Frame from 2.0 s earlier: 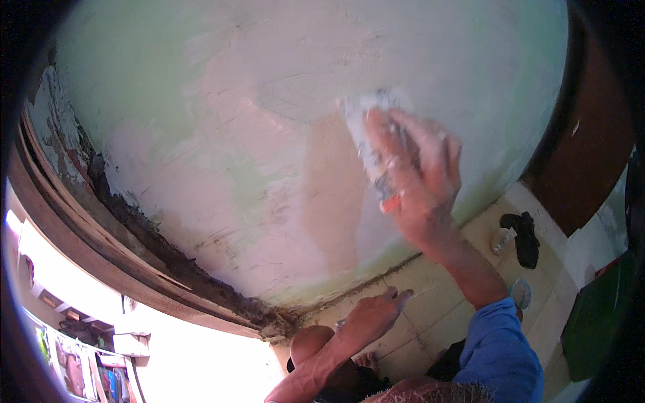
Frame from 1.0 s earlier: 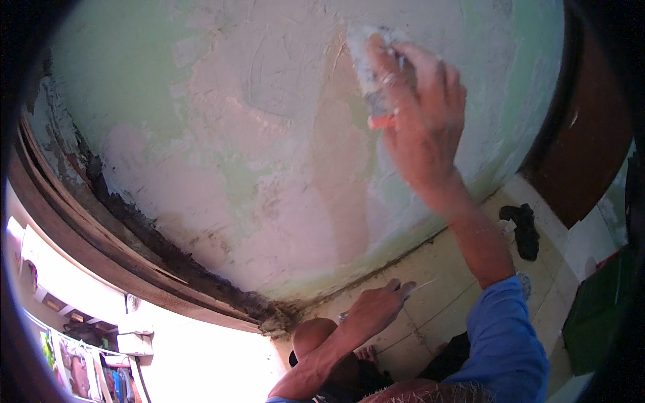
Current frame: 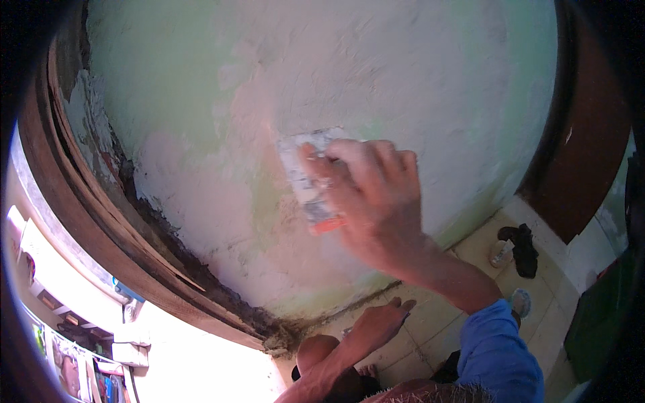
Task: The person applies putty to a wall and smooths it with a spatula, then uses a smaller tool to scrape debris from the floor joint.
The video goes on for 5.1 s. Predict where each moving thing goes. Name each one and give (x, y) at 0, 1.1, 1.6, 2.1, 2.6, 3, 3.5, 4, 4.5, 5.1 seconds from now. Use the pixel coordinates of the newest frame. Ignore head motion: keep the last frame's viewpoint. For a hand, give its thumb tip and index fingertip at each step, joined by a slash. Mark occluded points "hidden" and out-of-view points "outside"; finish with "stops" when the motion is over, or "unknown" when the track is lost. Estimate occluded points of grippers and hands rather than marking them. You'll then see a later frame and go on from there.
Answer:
rectangular putty scraper with orange grip: (317, 176) (481, 112) (443, 261) (457, 253) (473, 215) (444, 174) (443, 195) (466, 109) (389, 47) (399, 49)
wide putty knife with teal handle: (404, 308) (391, 273) (404, 278) (417, 260) (419, 280) (429, 285) (430, 291) stops
left hand: (399, 317)/(409, 302) (389, 277)/(389, 272) (405, 279)/(410, 276) (408, 277)/(411, 254) (413, 297)/(421, 270) (419, 301)/(431, 277) (416, 306)/(431, 282) (422, 311)/(437, 285) stops
right hand: (333, 182)/(319, 138) (496, 138)/(482, 119) (454, 265)/(441, 255) (468, 258)/(462, 253) (479, 230)/(471, 213) (485, 159)/(439, 157) (482, 176)/(432, 177) (478, 159)/(465, 90) (404, 91)/(383, 44) (398, 84)/(392, 35)

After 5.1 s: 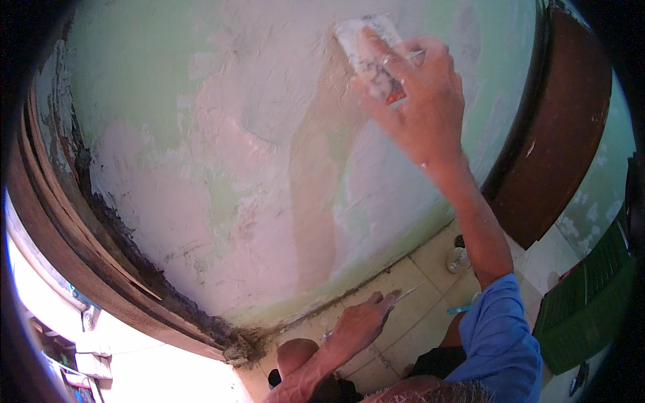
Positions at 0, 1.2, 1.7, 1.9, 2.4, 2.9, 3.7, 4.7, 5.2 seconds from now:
rectangular putty scraper with orange grip: (375, 55) (380, 74) (398, 56) (351, 67) (405, 50) (388, 76) (413, 16) (386, 47) (366, 57)
right hand: (369, 90)/(371, 41) (372, 114)/(371, 63) (386, 94)/(385, 44) (359, 103)/(355, 53) (402, 81)/(401, 46) (383, 98)/(390, 60) (402, 50)/(415, 22) (384, 72)/(390, 36) (375, 81)/(370, 39)

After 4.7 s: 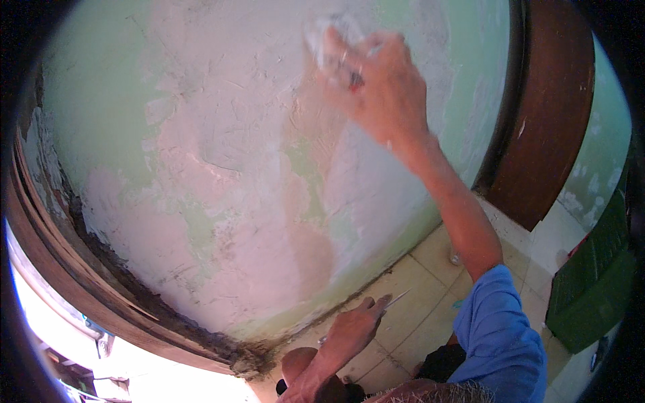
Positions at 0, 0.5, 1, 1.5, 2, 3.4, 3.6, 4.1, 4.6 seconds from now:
rectangular putty scraper with orange grip: (339, 50) (317, 65) (340, 122) (360, 114) (329, 126) (408, 264) (419, 233) (405, 253) (416, 273)
wide putty knife with teal handle: (388, 303) (386, 304) (382, 305) (378, 306) (378, 308) (377, 294) (379, 287) (382, 287) (384, 273)
left hand: (374, 319)/(387, 295) (375, 319)/(386, 296) (371, 321)/(382, 300) (362, 321)/(375, 299) (368, 321)/(378, 301) (370, 294)/(373, 294) (371, 294)/(373, 291) (377, 288)/(380, 286) (368, 300)/(376, 273)
right hand: (341, 77)/(341, 39) (330, 88)/(319, 47) (347, 156)/(338, 115) (380, 139)/(355, 117) (367, 145)/(329, 132) (418, 245)/(411, 245) (428, 227)/(425, 224) (424, 266)/(414, 255) (436, 271)/(425, 259)

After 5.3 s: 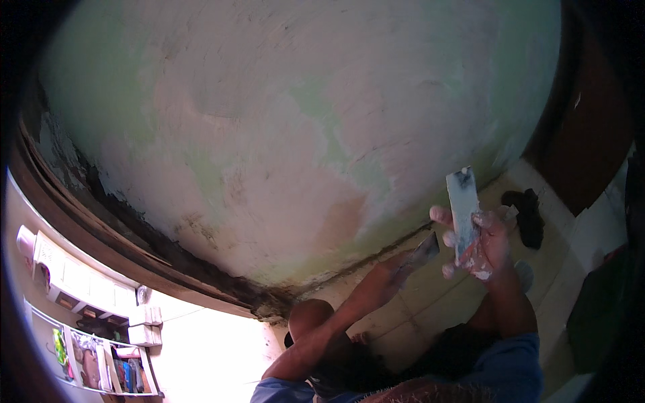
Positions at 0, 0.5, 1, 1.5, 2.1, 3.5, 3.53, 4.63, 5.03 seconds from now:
rectangular putty scraper with orange grip: (465, 215) (454, 212) (371, 120) (330, 111) (346, 108) (373, 122) (369, 126) (339, 103) (360, 108)
wide putty knife with teal handle: (416, 257) (417, 266) (418, 275) (421, 271) (398, 285) stops
left hand: (407, 273)/(414, 252) (411, 276)/(417, 262) (404, 287)/(418, 269) (389, 295)/(392, 289) (380, 298)/(398, 280) stops
right hand: (483, 209)/(446, 191) (485, 209)/(439, 195) (365, 157)/(373, 103) (311, 138)/(335, 94) (352, 139)/(331, 105) (370, 149)/(359, 113) (368, 151)/(357, 116) (359, 132)/(332, 99) (369, 136)/(349, 103)

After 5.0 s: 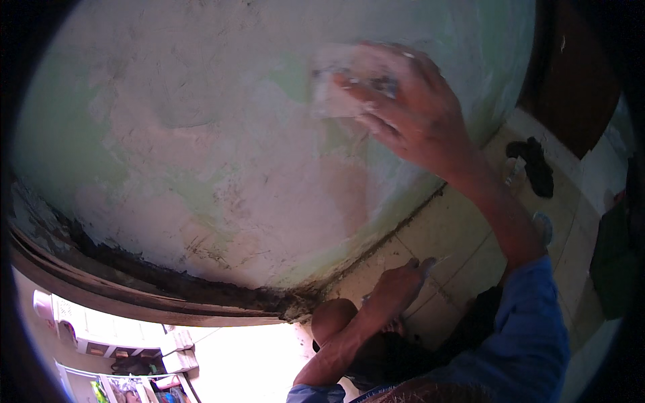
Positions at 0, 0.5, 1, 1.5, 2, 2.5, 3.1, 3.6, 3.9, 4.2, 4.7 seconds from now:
rectangular putty scraper with orange grip: (353, 81) (355, 91) (361, 86) (442, 1) outside outside (441, 9) (409, 42) (362, 21) outside (418, 59)
right hand: (369, 111)/(340, 77) (380, 114)/(349, 82) (381, 110)/(351, 83) (450, 26)/outside (387, 10)/outside outside (421, 21)/outside (404, 44)/(404, 4) (365, 49)/(366, 4) outside (415, 71)/(416, 29)

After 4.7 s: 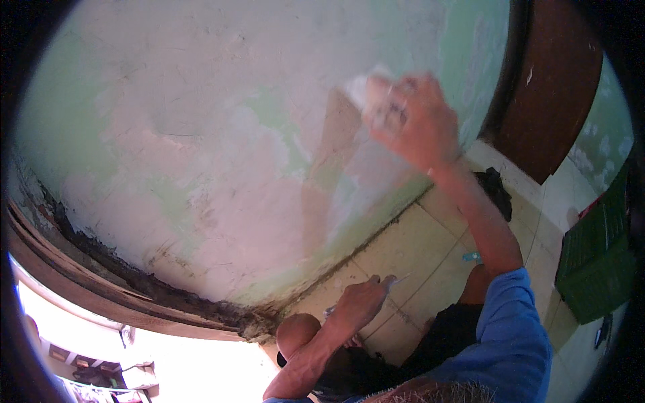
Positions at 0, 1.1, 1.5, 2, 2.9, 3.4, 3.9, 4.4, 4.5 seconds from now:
rectangular putty scraper with orange grip: (376, 98) (405, 27) (365, 80) (358, 70) (341, 37) (361, 13) (382, 14) (397, 33) (385, 25)
right hand: (373, 108)/(378, 71) (391, 39)/(398, 12) (362, 95)/(364, 57) (352, 91)/(353, 54) (350, 69)/(339, 31) (352, 38)/(363, 7) (364, 41)/(376, 8) (391, 55)/(389, 18) (381, 48)/(378, 15)

